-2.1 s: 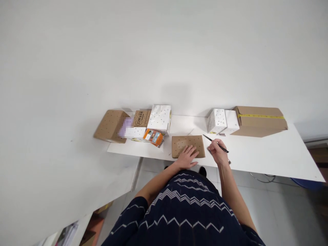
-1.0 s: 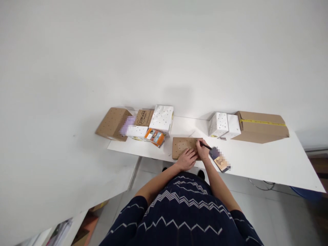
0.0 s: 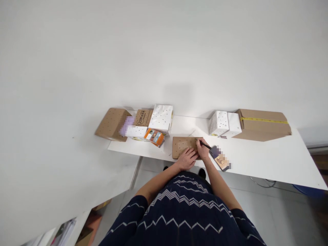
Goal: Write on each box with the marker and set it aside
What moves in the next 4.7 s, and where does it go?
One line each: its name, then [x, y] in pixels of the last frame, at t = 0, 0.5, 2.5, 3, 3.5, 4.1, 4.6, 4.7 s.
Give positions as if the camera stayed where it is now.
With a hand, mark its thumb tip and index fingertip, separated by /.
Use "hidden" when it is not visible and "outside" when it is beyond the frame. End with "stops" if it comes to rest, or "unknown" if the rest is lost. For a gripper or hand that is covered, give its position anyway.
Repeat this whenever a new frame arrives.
smartphone in a dark case: [220, 159] [220, 159] [199, 159] [200, 157] [210, 156] [228, 160] [229, 163] [229, 163]
flat brown dotted cardboard box: [188, 148] [188, 148] [188, 148] [188, 148] [188, 148] [188, 147] [180, 123] [180, 123]
right hand: [198, 140]/[198, 140] [208, 146]/[207, 141] [200, 150]/[189, 150] [201, 150]/[189, 149] [211, 149]/[201, 147] [220, 158]/[227, 156] [219, 149]/[224, 146] [219, 144]/[224, 140]

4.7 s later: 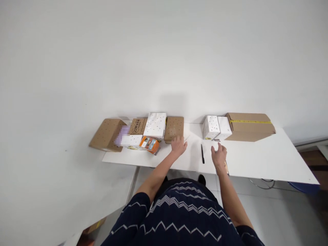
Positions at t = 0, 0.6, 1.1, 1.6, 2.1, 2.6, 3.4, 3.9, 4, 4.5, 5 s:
white and green Super Meal box: [211, 127] [210, 125] [207, 128] [188, 158] [186, 152] [186, 150] [191, 152] [185, 151] [184, 151] [180, 152] [185, 152]
left hand: [186, 141]/[182, 138] [186, 164]/[186, 160] [183, 168]/[185, 164] [174, 153]/[179, 155] [169, 152]/[172, 151] [174, 155]/[175, 151] [179, 155]/[179, 150] [174, 153]/[175, 149] [175, 153]/[175, 149] [191, 164]/[191, 154] [191, 170]/[193, 157]
right hand: [213, 146]/[218, 142] [208, 130]/[210, 127] [208, 132]/[214, 127] [200, 158]/[199, 158] [199, 153]/[196, 157] [198, 153]/[194, 154] [203, 152]/[197, 155] [195, 150]/[192, 153] [195, 150]/[192, 153] [195, 154]/[192, 157] [201, 154]/[200, 152]

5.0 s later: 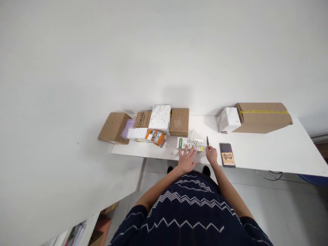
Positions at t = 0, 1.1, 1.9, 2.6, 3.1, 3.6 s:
black marker pen: [208, 145] [210, 142] [204, 144] [216, 143] [203, 137] [203, 137]
right hand: [206, 147]/[205, 145] [209, 137]/[207, 138] [199, 140]/[198, 142] [209, 139]/[208, 141] [209, 147]/[210, 148] [221, 153]/[228, 150]

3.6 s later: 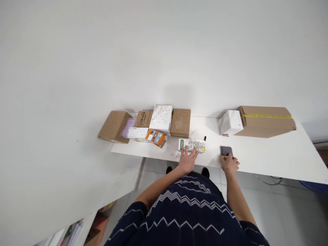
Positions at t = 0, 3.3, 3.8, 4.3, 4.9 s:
white and green Super Meal box: [192, 146] [192, 146] [191, 147] [184, 122] [177, 111]
left hand: [195, 162]/[199, 151] [195, 163]/[199, 151] [186, 152]/[191, 141] [183, 130]/[180, 119] [183, 142]/[182, 134]

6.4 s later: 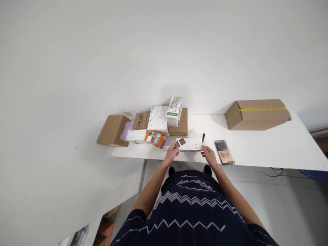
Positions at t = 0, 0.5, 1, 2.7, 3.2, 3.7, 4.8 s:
black marker pen: [203, 139] [203, 139] [203, 140] [207, 144] [207, 144] [210, 147] [201, 139]
left hand: [180, 145]/[179, 144] [179, 147]/[178, 144] [179, 146]/[178, 144] [181, 153]/[172, 138] [184, 149]/[180, 138] [181, 150]/[173, 135] [193, 148]/[194, 139]
right hand: [202, 145]/[201, 148] [201, 147]/[200, 148] [203, 144]/[205, 145] [206, 148]/[205, 151] [206, 149]/[205, 151] [207, 148]/[208, 151] [196, 137]/[196, 138]

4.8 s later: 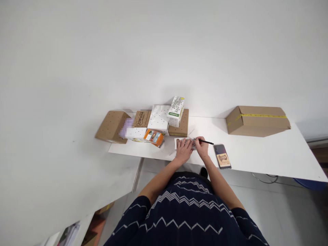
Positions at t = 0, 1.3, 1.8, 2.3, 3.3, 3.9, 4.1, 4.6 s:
black marker pen: [205, 141] [215, 140] [209, 146] stops
smartphone in a dark case: [222, 156] [222, 156] [222, 156] [221, 154] [196, 156] [197, 150] stops
left hand: [192, 149]/[194, 141] [192, 150]/[194, 142] [184, 150]/[181, 136] [185, 148]/[180, 136] [186, 146]/[185, 135] stops
right hand: [196, 139]/[196, 140] [205, 138]/[203, 139] [204, 150]/[206, 153] [216, 154]/[226, 152] [201, 151]/[190, 150] [201, 146]/[190, 144] stops

